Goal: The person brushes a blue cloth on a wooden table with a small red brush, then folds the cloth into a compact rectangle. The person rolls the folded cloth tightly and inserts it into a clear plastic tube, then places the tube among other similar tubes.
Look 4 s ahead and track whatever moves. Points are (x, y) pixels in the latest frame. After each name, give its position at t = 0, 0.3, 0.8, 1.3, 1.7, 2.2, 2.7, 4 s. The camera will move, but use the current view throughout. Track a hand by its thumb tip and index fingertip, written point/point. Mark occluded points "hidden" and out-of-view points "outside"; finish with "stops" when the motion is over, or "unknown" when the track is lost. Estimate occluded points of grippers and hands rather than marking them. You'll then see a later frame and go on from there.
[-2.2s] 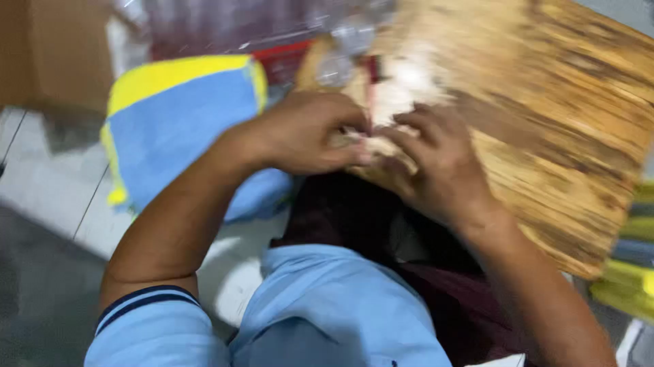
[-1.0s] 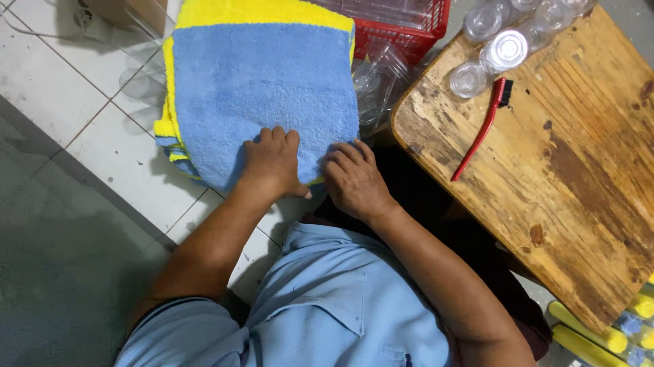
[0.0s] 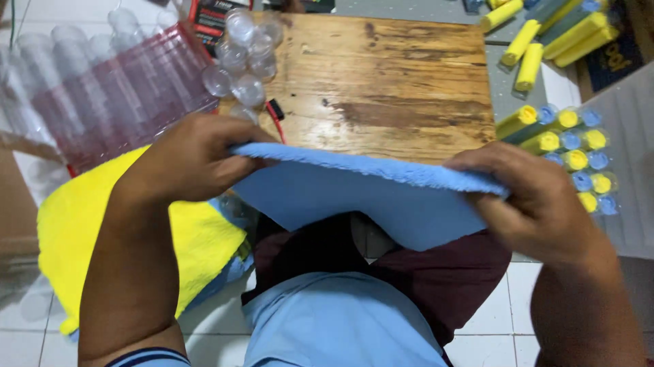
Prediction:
blue microfiber cloth: (363, 192) (415, 127) (387, 129) stops
small red brush: (278, 124) (278, 124) (278, 124) (278, 124) (285, 133) (336, 170) (360, 196) (380, 200)
left hand: (251, 159)/(276, 157) (346, 80)/(327, 81) (340, 53)/(330, 46) (327, 82)/(313, 79) (297, 149)/(282, 143) (326, 186)/(317, 182) (323, 196)/(323, 174) (316, 194)/(319, 183)
right hand: (478, 194)/(451, 165) (513, 78)/(519, 67) (454, 51)/(452, 41) (449, 60)/(451, 50) (388, 141)/(394, 121) (348, 201)/(340, 180) (359, 209)/(354, 192) (390, 223)/(378, 199)

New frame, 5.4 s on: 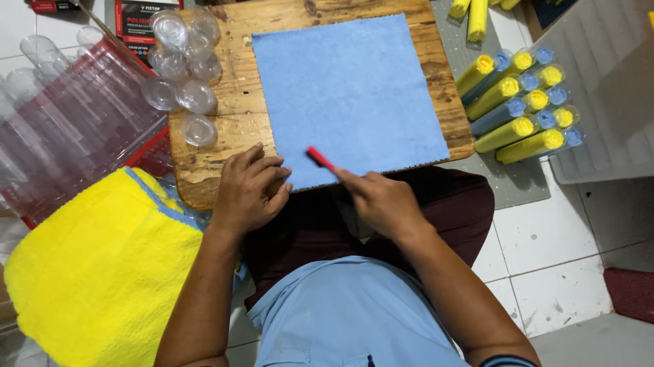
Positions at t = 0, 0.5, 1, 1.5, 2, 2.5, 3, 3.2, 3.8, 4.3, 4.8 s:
small red brush: (335, 171) (433, 148) (343, 163) (404, 143) (356, 156) (357, 140) (391, 141) (445, 134) (338, 138) (406, 114) (377, 123)
left hand: (290, 184)/(287, 173) (291, 184)/(288, 169) (291, 185)/(287, 173) (287, 174)/(286, 166) (290, 173)/(284, 160) (290, 176)/(286, 157) (290, 176)/(284, 157) (288, 176)/(284, 157) (290, 157)/(284, 145) (290, 157)/(285, 131) (291, 159)/(284, 138)
right hand: (352, 189)/(337, 174) (441, 175)/(434, 151) (362, 179)/(343, 162) (417, 170)/(407, 150) (375, 173)/(356, 156) (377, 164)/(364, 151) (410, 164)/(391, 145) (454, 153)/(444, 133) (357, 158)/(339, 142) (423, 142)/(410, 119) (392, 143)/(375, 126)

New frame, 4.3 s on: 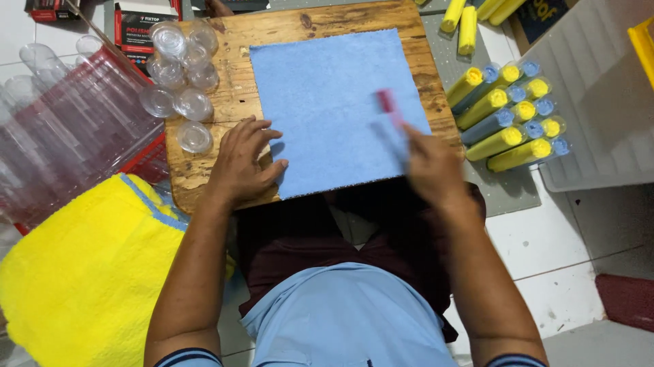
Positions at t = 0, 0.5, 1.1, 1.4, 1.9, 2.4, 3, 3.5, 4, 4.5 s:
small red brush: (399, 121) (370, 131) (304, 127) (350, 120) (346, 104) (387, 105) (299, 103) (430, 85) (312, 85) (400, 58)
left hand: (285, 163)/(280, 137) (286, 165)/(280, 144) (287, 145)/(279, 129) (287, 145)/(278, 131) (286, 128)/(280, 117) (285, 131)/(278, 120) (289, 120)/(281, 106) (290, 120)/(281, 107) (287, 105)/(277, 87) (288, 104)/(276, 86)
right hand: (415, 149)/(402, 127) (385, 150)/(368, 133) (323, 151)/(306, 130) (369, 144)/(350, 123) (362, 133)/(351, 111) (400, 124)/(386, 109) (318, 122)/(298, 106) (436, 104)/(431, 85) (331, 108)/(315, 90) (412, 83)/(399, 62)

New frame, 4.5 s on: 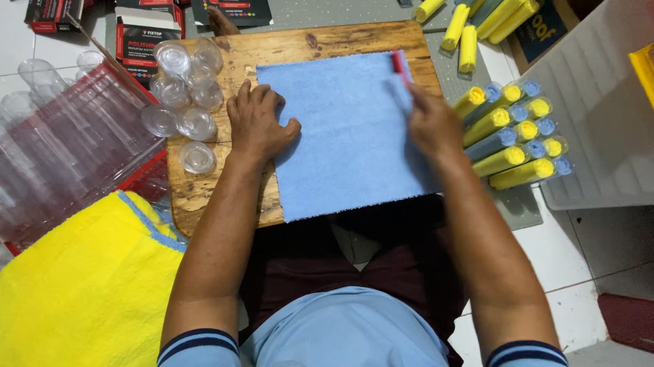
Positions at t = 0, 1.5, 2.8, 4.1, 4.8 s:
blue microfiber cloth: (346, 134) (346, 134) (353, 132) (440, 123) (349, 128)
small red brush: (407, 81) (350, 79) (436, 167) outside (405, 19)
left hand: (293, 123)/(281, 105) (289, 108)/(273, 95) (310, 230)/(307, 195) (177, 31)/(176, 22) (266, 58)/(258, 60)
right hand: (419, 105)/(405, 84) (367, 100)/(350, 86) (431, 187)/(433, 165) outside (403, 38)/(402, 39)

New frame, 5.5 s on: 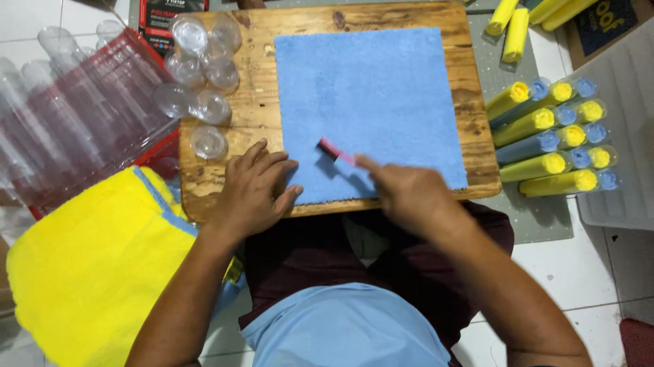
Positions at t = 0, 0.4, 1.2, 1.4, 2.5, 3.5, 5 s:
small red brush: (350, 160) (317, 200) (476, 190) (357, 189) (311, 178) (307, 164) (469, 152)
left hand: (297, 189)/(296, 165) (300, 201)/(294, 169) (299, 202)/(297, 177) (299, 200)/(296, 186) (301, 200)/(294, 177) (298, 182)/(293, 163) (300, 169)/(296, 150)
right hand: (376, 180)/(358, 158) (338, 226)/(322, 201) (470, 214)/(469, 188) (375, 217)/(359, 199) (330, 201)/(310, 177) (329, 193)/(307, 168) (477, 179)/(470, 151)

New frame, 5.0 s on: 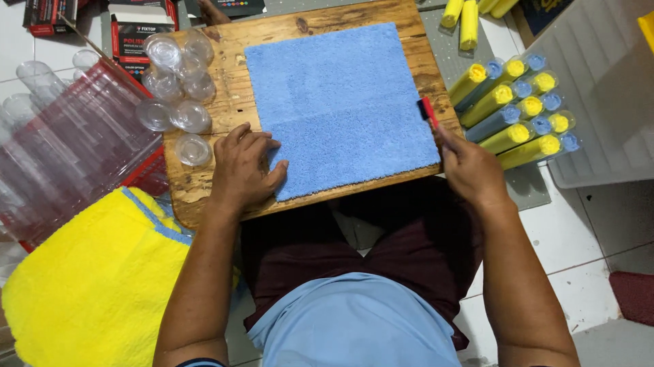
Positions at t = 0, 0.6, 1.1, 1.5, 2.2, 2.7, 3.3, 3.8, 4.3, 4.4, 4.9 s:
small red brush: (436, 127) (294, 131) (436, 104) (284, 127) (386, 89) (312, 112) (346, 84) (322, 98) (360, 66) (305, 79) (359, 77)
left hand: (284, 165)/(277, 148) (282, 152)/(273, 135) (283, 153)/(272, 135) (283, 154)/(271, 135) (279, 139)/(271, 129) (280, 137)/(268, 122) (278, 122)/(268, 111) (278, 127)/(265, 113) (275, 109)/(264, 94) (274, 109)/(266, 100) (272, 116)/(265, 102)
right hand: (448, 151)/(437, 126) (309, 153)/(291, 132) (444, 129)/(437, 106) (306, 147)/(284, 126) (402, 122)/(389, 93) (327, 134)/(309, 116) (366, 115)/(351, 90) (345, 122)/(323, 99) (376, 100)/(361, 71) (327, 107)/(308, 83) (379, 104)/(360, 81)

